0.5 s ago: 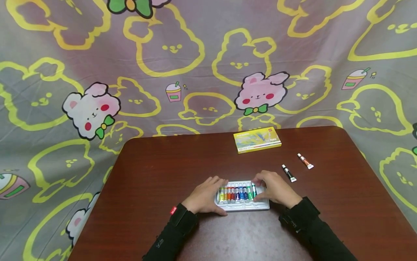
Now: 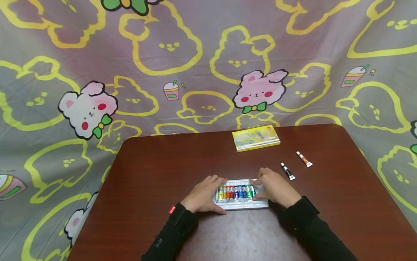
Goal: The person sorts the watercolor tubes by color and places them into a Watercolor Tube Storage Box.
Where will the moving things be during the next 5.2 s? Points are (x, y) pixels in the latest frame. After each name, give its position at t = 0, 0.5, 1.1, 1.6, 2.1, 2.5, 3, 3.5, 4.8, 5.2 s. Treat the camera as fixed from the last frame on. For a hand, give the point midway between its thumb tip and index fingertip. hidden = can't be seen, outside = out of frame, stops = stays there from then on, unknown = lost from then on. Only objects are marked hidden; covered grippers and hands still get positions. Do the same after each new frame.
brown paint tube: (304, 159) (304, 159) (304, 159) (300, 155) (299, 163) (298, 159) (296, 156) (298, 154) (289, 151) (286, 154)
right hand: (241, 189) (241, 190) (245, 181) (283, 160) (287, 162) (284, 159) (283, 154) (285, 150) (274, 149) (271, 153)

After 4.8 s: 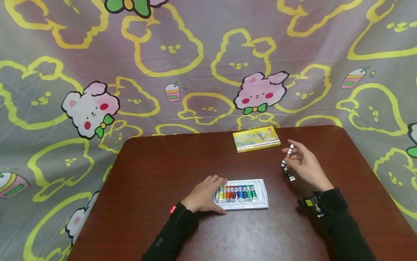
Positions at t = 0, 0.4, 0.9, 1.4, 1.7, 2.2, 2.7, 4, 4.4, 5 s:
brown paint tube: (289, 152) (286, 155) (281, 156) (259, 178) (256, 187) (257, 191) stops
black paint tube: (288, 173) (288, 173) (288, 173) (288, 173) (288, 173) (288, 173) (288, 173) (287, 170) (284, 165) (276, 160)
right hand: (274, 149) (272, 153) (267, 156) (246, 176) (243, 186) (243, 188) (245, 189) (275, 168) (269, 159) (262, 159)

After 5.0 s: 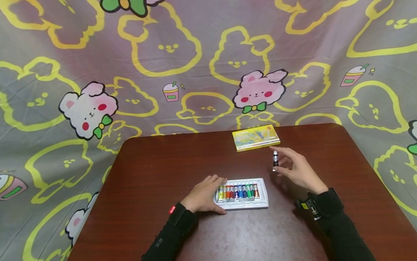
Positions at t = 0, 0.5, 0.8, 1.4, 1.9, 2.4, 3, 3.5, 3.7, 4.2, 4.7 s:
dark green paint tube: (252, 191) (252, 191) (252, 191) (252, 191) (252, 191) (252, 191) (252, 191) (254, 200) (255, 203) (253, 217) (253, 228)
brown paint tube: (257, 191) (257, 191) (257, 191) (257, 191) (257, 191) (257, 191) (257, 191) (258, 200) (259, 204) (256, 220) (253, 233)
black paint tube: (276, 159) (274, 159) (274, 160) (259, 181) (259, 188) (261, 191) (260, 192) (262, 201) (264, 205) (260, 224) (254, 238)
white plastic paint tray: (241, 194) (241, 194) (241, 194) (241, 194) (241, 194) (241, 194) (241, 194) (242, 201) (243, 203) (245, 208) (249, 214)
right hand: (262, 158) (261, 158) (261, 160) (247, 179) (246, 186) (247, 188) (247, 185) (250, 188) (252, 192) (255, 209) (256, 230)

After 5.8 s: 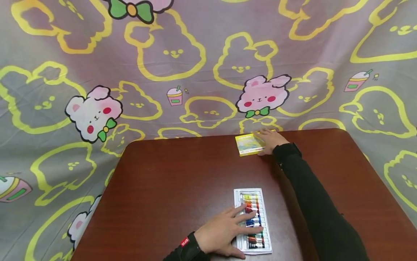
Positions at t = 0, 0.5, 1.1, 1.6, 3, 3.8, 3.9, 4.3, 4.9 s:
dark green paint tube: (256, 236) (256, 236) (256, 236) (256, 236) (258, 226) (254, 218) (254, 218) (256, 215) (256, 209)
brown paint tube: (256, 241) (256, 241) (256, 241) (256, 241) (257, 230) (253, 221) (253, 221) (255, 220) (255, 214)
black paint tube: (256, 246) (256, 246) (256, 246) hidden (256, 235) (253, 226) (253, 226) (255, 224) (255, 219)
white plastic paint tray: (252, 220) (252, 220) (252, 220) (253, 218) (253, 211) (251, 204) (251, 204) (251, 203) (251, 198)
yellow watercolor box sleeve: (258, 143) (254, 150) (250, 156) (250, 157) (253, 161) (250, 164) (251, 164) (248, 166) (247, 170)
right hand: (246, 143) (244, 153) (242, 154) (235, 144) (238, 146) (232, 150) (232, 151) (227, 151) (224, 155)

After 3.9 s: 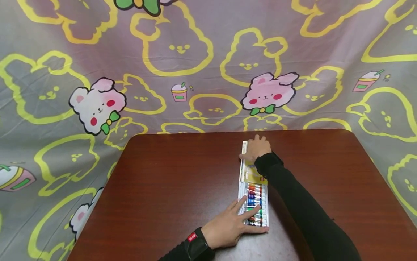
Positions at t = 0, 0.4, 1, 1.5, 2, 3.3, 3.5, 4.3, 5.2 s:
dark green paint tube: (257, 216) (259, 213) (259, 208) (255, 202) (255, 200) hidden hidden hidden hidden
brown paint tube: (256, 220) (258, 219) (258, 213) (256, 206) (255, 204) hidden hidden hidden hidden
black paint tube: (255, 224) (257, 222) (258, 217) (256, 210) (256, 209) hidden hidden hidden hidden
yellow watercolor box sleeve: (254, 162) (252, 164) (250, 168) (250, 171) (250, 174) (248, 182) (246, 182) (241, 180) (239, 183)
left hand: (243, 227) (246, 223) (246, 210) (237, 206) (236, 206) (232, 201) (231, 202) (226, 200) (216, 183)
right hand: (235, 149) (230, 149) (228, 152) (227, 154) (232, 152) (230, 159) (231, 159) (231, 184) (245, 180)

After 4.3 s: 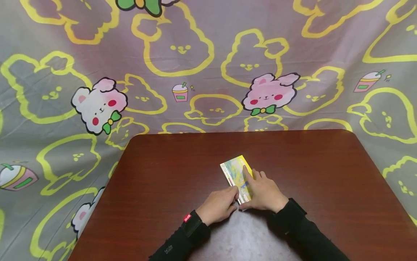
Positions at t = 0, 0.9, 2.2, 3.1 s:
left hand: (227, 200) (217, 183) (215, 179) (215, 179)
right hand: (231, 184) (246, 180) (250, 175) (250, 175)

